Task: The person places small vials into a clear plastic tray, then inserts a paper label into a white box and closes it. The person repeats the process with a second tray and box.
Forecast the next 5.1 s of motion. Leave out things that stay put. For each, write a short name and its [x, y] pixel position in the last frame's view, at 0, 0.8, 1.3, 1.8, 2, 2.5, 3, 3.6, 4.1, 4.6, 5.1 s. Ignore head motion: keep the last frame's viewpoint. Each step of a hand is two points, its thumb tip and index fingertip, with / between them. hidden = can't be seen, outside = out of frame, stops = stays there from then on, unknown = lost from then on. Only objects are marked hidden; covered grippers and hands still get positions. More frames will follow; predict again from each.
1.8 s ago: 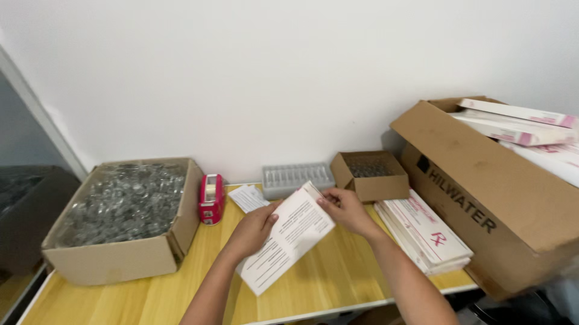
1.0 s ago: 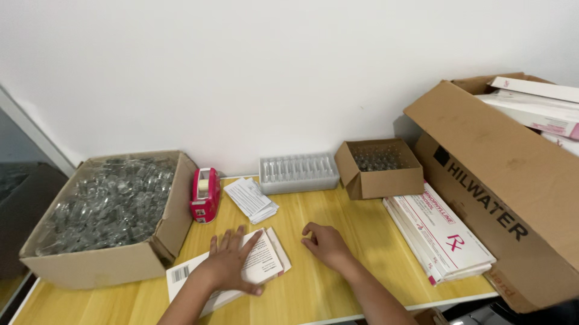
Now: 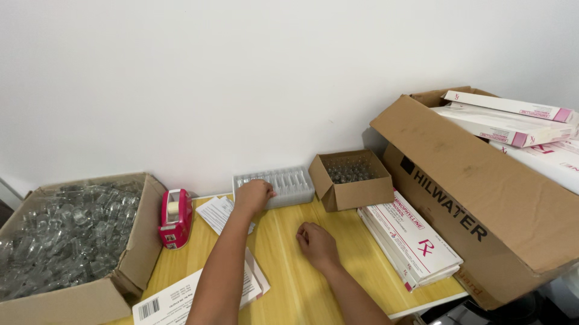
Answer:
clear plastic tray: [274, 181] [262, 182] [253, 145] [314, 233] [328, 244] [323, 255] [328, 249] [320, 250] [325, 261] [325, 257] [324, 253]
small glass vial: hidden hidden hidden hidden hidden hidden hidden [330, 167] [291, 265] [292, 263] [287, 269]
left hand: [274, 194]/[268, 195] [259, 198]/[260, 193] [229, 167]/[232, 168] [291, 259]/[288, 238] [284, 297]/[275, 257] [328, 287]/[312, 251] [314, 261]/[309, 243] [276, 228]/[274, 222] [284, 254]/[283, 249] [284, 259]/[281, 263] [279, 245]/[276, 248]
right hand: [298, 236]/[301, 236] [288, 219]/[287, 192] [285, 215]/[289, 191] [343, 226]/[346, 218] [366, 243]/[372, 239] [330, 299]/[339, 288] [354, 171]/[354, 167] [352, 156]/[351, 152] [292, 244]/[290, 243] [290, 242]/[287, 243] [287, 257]/[284, 249]

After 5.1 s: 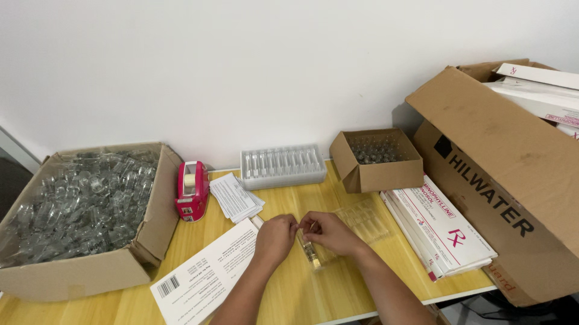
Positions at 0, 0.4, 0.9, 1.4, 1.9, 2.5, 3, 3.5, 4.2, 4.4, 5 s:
clear plastic tray: [344, 237] [343, 234] [344, 236] [343, 234] [335, 232] [336, 237] [341, 235] [334, 228] stops
small glass vial: hidden hidden hidden [358, 140] [312, 233] [307, 239] hidden hidden [309, 235] [309, 235] hidden
small glass vial: hidden hidden hidden hidden hidden hidden hidden [373, 147] [315, 227] [315, 231] hidden
left hand: [296, 225]/[293, 227] [308, 231]/[295, 229] [309, 235]/[302, 218] [305, 229]/[303, 215] [300, 225]/[298, 212] [300, 222]/[298, 203] [336, 262]/[318, 221] [334, 255]/[316, 210] [318, 261]/[295, 201] [319, 259]/[297, 200] [326, 251]/[314, 213]
right hand: [305, 237]/[302, 229] [317, 216]/[317, 212] [358, 153]/[360, 147] [379, 128]/[378, 127] [309, 212]/[309, 209] [309, 213]/[312, 204] [379, 146]/[380, 140] [377, 135]/[380, 133] [316, 206]/[313, 205] [315, 214]/[317, 210] [374, 162]/[375, 160]

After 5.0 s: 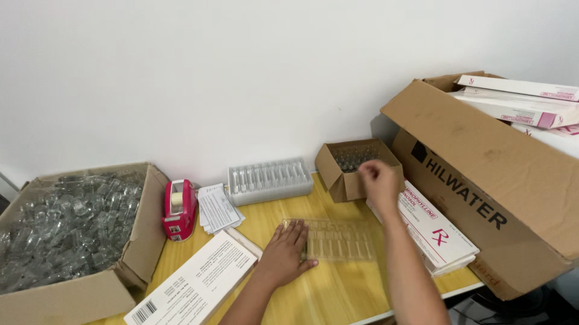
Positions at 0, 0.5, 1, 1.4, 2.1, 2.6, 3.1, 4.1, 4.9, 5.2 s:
small glass vial: hidden hidden [329, 204] [310, 241] [311, 243] [313, 240] [314, 241] hidden hidden [308, 235]
small glass vial: hidden hidden hidden hidden hidden hidden hidden hidden [355, 145] [327, 206]
left hand: [318, 262]/[304, 224] [318, 261]/[304, 226] [321, 267]/[295, 216] [318, 269]/[308, 230] [317, 267]/[313, 248] [318, 266]/[321, 252] [315, 265]/[316, 249] [332, 269]/[328, 236] [322, 252]/[312, 214] [323, 254]/[299, 207]
right hand: [360, 171]/[361, 169] [363, 164]/[364, 162] [346, 182]/[343, 181] [312, 221]/[309, 220] [312, 223]/[313, 219] [312, 223]/[312, 219] [313, 221]/[314, 218] [367, 155]/[368, 153] [373, 135]/[371, 135] [338, 188]/[331, 186]

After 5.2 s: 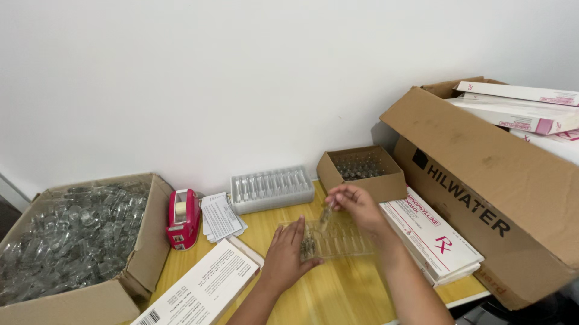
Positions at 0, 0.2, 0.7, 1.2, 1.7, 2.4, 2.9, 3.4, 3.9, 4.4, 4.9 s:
clear plastic tray: [327, 238] [324, 238] [321, 239] [323, 238] [322, 242] [315, 238] [305, 234] stops
small glass vial: [327, 214] [323, 232] [318, 237] [319, 236] hidden hidden [296, 235] stops
small glass vial: hidden hidden hidden hidden hidden [348, 156] [313, 231] [309, 237] [310, 236] [304, 233] [304, 233]
left hand: [324, 263]/[300, 217] [323, 273]/[300, 222] [319, 266]/[314, 233] [316, 259]/[320, 246] [327, 267]/[329, 241] [307, 259]/[314, 247] [297, 253]/[299, 231] [299, 254]/[302, 232] [298, 255]/[308, 230] [303, 259]/[313, 234] [305, 258]/[316, 240]
right hand: [337, 196]/[330, 194] [331, 209]/[325, 208] [326, 223]/[314, 216] [323, 218]/[316, 214] [356, 164]/[355, 159] [367, 146]/[369, 144] [325, 215]/[321, 212] [318, 219]/[314, 215] [318, 218]/[311, 211] [353, 176]/[349, 172] [368, 172]/[367, 169]

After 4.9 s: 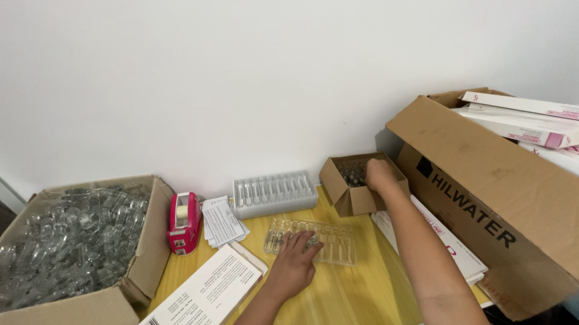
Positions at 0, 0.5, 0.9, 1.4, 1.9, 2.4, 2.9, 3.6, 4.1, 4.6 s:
clear plastic tray: [310, 240] [311, 239] [305, 237] [306, 240] [306, 239] [307, 239] [299, 240] stops
small glass vial: hidden [350, 187] [325, 237] [320, 242] [321, 240] [311, 237] stops
small glass vial: hidden hidden hidden hidden hidden hidden [361, 162] [316, 245] stops
left hand: [308, 263]/[319, 245] [316, 265]/[318, 241] [312, 256]/[310, 242] [313, 257]/[316, 242] [313, 258]/[318, 246] [323, 269]/[328, 257] [321, 267]/[317, 258] [320, 264]/[310, 240] [321, 266]/[319, 247] [322, 261]/[314, 233]
right hand: [369, 177]/[369, 174] [367, 177]/[362, 173] [337, 223]/[336, 224] [325, 226]/[322, 224] [325, 223]/[321, 223] [373, 167]/[374, 162] [375, 150]/[373, 147] [319, 232]/[316, 226] [342, 189]/[341, 184] [345, 171]/[345, 168]

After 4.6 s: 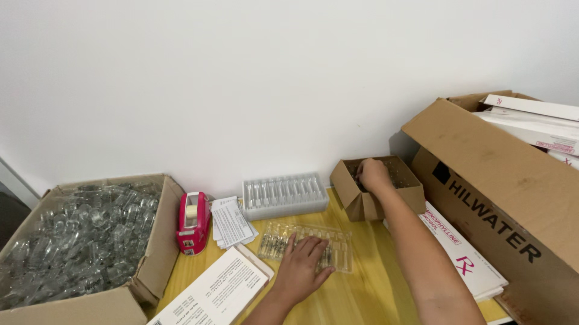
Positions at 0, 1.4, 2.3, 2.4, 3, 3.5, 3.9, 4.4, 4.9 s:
small glass vial: hidden hidden [375, 174] [368, 186] [346, 258] stops
left hand: [332, 270]/[325, 240] [337, 279]/[338, 255] [333, 277]/[336, 264] [333, 277]/[335, 264] [332, 278]/[335, 262] [331, 280]/[343, 265] [330, 279]/[343, 266] [330, 279]/[341, 266] [316, 256]/[309, 250]
right hand: [359, 176]/[359, 173] [340, 238]/[336, 231] [381, 163]/[384, 161] [383, 178]/[381, 175] [351, 240]/[348, 239] [349, 241]/[345, 237] [350, 241]/[345, 237] [347, 247]/[343, 243] [340, 243]/[338, 238]

